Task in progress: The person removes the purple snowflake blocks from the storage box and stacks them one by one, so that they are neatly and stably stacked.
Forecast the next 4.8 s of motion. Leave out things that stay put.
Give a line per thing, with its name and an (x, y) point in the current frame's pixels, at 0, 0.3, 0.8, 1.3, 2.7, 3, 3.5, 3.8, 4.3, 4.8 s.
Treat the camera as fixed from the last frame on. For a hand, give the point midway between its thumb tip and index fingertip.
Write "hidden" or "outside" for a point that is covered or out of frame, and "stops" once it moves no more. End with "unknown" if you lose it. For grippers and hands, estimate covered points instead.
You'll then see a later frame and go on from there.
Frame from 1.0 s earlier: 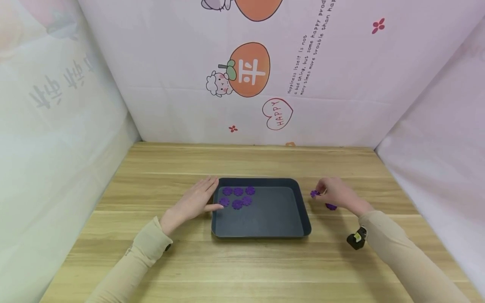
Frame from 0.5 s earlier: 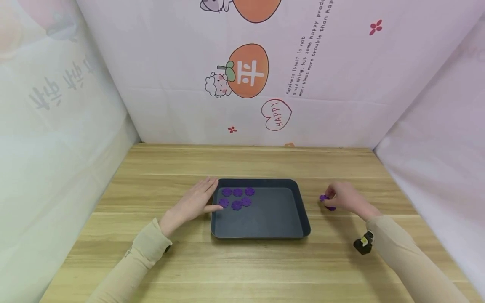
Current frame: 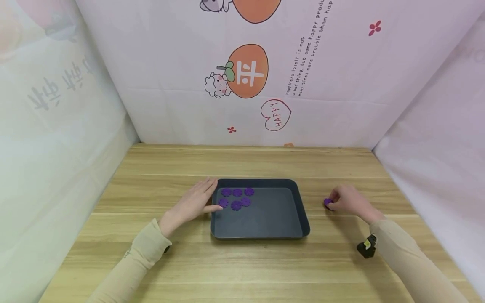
right hand: (334, 204) (334, 206) (335, 207) (335, 206) (316, 197) (312, 195) (300, 192) (290, 192) (275, 193) (266, 195)

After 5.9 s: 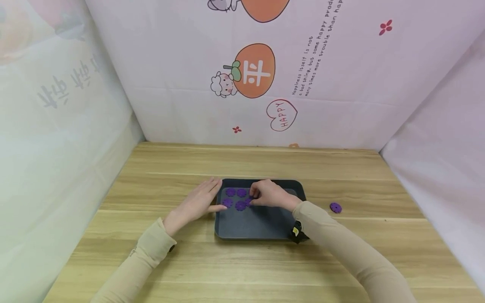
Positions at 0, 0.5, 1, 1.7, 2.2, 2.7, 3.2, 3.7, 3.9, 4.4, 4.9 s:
purple snowflake block: (249, 202) (249, 202) (249, 201) (250, 201) (251, 202) (259, 201) (269, 198) (283, 194) (284, 191) (303, 190) (312, 191)
right hand: (255, 200) (254, 202) (253, 203) (254, 203) (255, 203) (264, 201) (274, 199) (288, 195) (289, 192) (308, 193) (317, 194)

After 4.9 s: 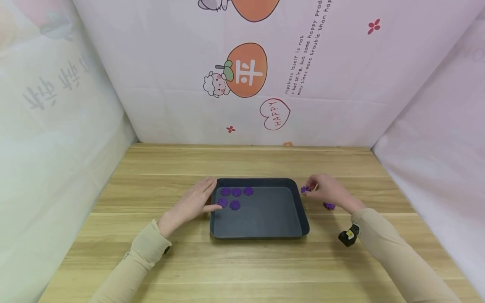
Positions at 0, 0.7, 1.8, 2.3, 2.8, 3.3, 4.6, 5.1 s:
purple snowflake block: (305, 189) (322, 195) (329, 202) stops
right hand: (311, 192) (328, 197) (334, 205) (334, 205) (334, 204) (326, 195) (291, 184) (277, 186)

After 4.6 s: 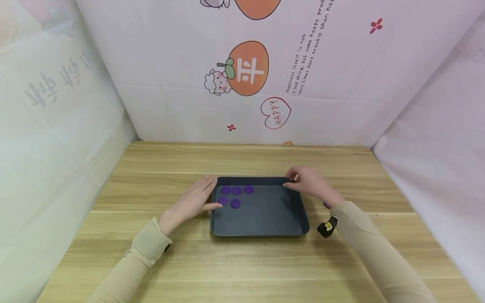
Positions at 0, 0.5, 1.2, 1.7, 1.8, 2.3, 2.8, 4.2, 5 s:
right hand: (291, 182) (277, 185) (262, 189) (256, 191) (256, 191) (253, 190) (253, 192) (256, 194) (256, 195)

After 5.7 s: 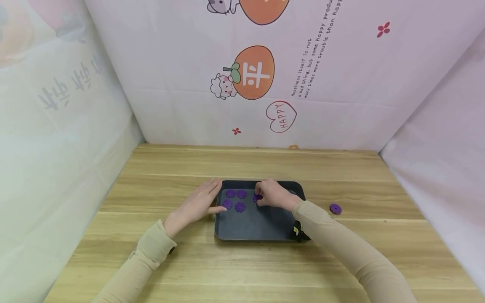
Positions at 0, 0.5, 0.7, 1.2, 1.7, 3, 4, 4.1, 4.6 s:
purple snowflake block: (258, 198) (266, 195) (273, 193) (291, 190) (307, 190) (335, 206) stops
right hand: (262, 199) (271, 195) (278, 194) (296, 191) (312, 193) (341, 209) (334, 201) (331, 200) (318, 195)

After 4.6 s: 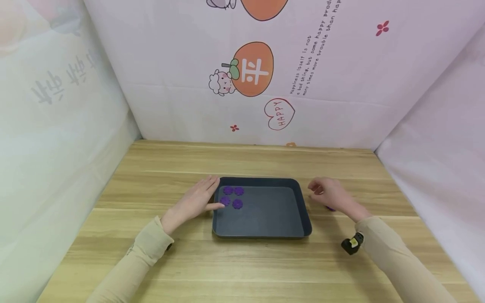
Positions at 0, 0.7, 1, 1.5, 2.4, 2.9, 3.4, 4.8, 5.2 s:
purple snowflake block: (237, 204) (237, 204) (237, 204) (237, 204) (237, 204) (237, 203) (238, 203) (241, 205) (251, 201)
right hand: (315, 192) (291, 193) (280, 193) (266, 194) (249, 202) (244, 204) (243, 205) (247, 205) (257, 202)

